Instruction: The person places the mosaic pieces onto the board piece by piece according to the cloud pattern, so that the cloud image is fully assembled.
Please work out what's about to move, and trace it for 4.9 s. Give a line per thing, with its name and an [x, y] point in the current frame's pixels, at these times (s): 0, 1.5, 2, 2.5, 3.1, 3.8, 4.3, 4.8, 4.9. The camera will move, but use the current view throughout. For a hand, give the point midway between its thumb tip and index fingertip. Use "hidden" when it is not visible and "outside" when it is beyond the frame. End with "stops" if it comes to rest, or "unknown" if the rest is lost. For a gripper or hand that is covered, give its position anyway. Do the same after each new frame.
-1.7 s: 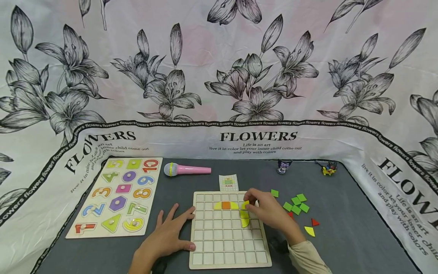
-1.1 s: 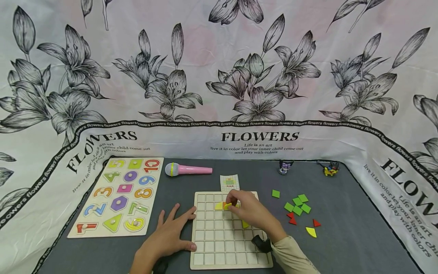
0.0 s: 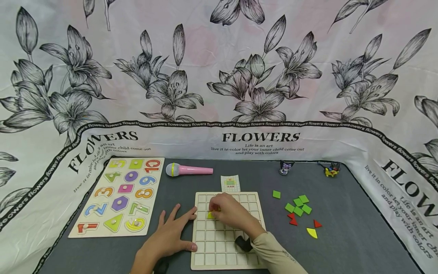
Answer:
yellow quarter-circle tile: [312, 233] [312, 233] [312, 233] [312, 233] hidden hidden [311, 232] [307, 227] [304, 226]
right hand: [216, 211] [224, 208] [242, 204] [258, 204] [282, 209] [305, 221] [312, 230] [303, 226] [300, 225]

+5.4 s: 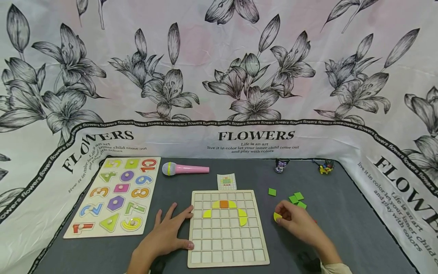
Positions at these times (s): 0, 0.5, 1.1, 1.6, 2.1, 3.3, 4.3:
yellow quarter-circle tile: [277, 217] [250, 213] [225, 212] [213, 217] [207, 222] stops
right hand: [277, 216] [252, 212] [228, 211] [217, 215] [212, 219] [231, 211] [272, 192]

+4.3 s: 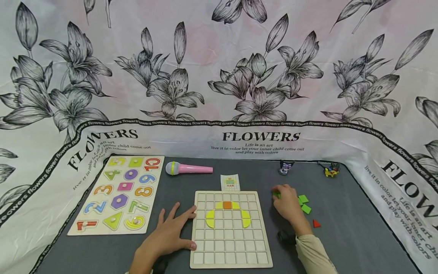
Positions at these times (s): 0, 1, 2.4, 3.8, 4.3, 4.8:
green square tile: [276, 194] [261, 196] [220, 213] stops
right hand: [276, 193] [267, 194] [226, 210] [225, 212] [240, 203] [264, 197]

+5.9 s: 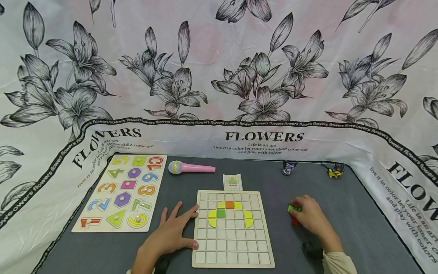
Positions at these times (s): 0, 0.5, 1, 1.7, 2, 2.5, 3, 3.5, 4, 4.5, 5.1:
green square tile: [292, 209] [281, 205] [260, 206] [233, 212] [230, 213] stops
green square tile: [301, 211] [301, 211] [301, 211] [301, 211] [301, 211] [301, 211] [301, 211] [301, 211] [301, 211] [301, 211] [282, 208]
right hand: [291, 208] [284, 202] [265, 204] [238, 210] [235, 210] [235, 211] [246, 207] [273, 202] [296, 204] [299, 210] [292, 206]

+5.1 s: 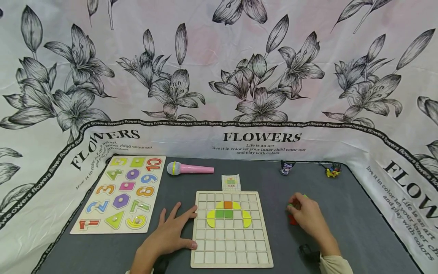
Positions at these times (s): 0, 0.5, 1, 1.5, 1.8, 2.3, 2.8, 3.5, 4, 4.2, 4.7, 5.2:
green square tile: [281, 207] [266, 205] [244, 206] [237, 213] stops
right hand: [290, 205] [269, 203] [249, 205] [241, 211] [241, 211] [241, 212] [245, 211] [267, 197] [294, 187] [299, 191] [301, 197] [298, 199]

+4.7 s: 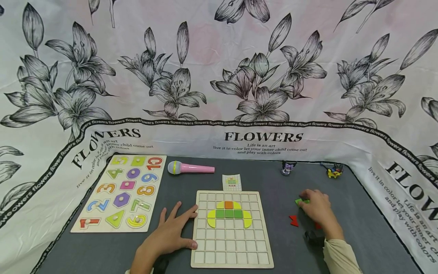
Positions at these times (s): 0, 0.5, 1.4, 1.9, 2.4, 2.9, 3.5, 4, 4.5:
green square tile: [300, 202] [299, 201] [267, 200] [252, 204] [237, 214] [224, 218] [219, 223] stops
right hand: [302, 198] [299, 199] [271, 198] [255, 202] [242, 211] [228, 215] [223, 220] [223, 221] [234, 218]

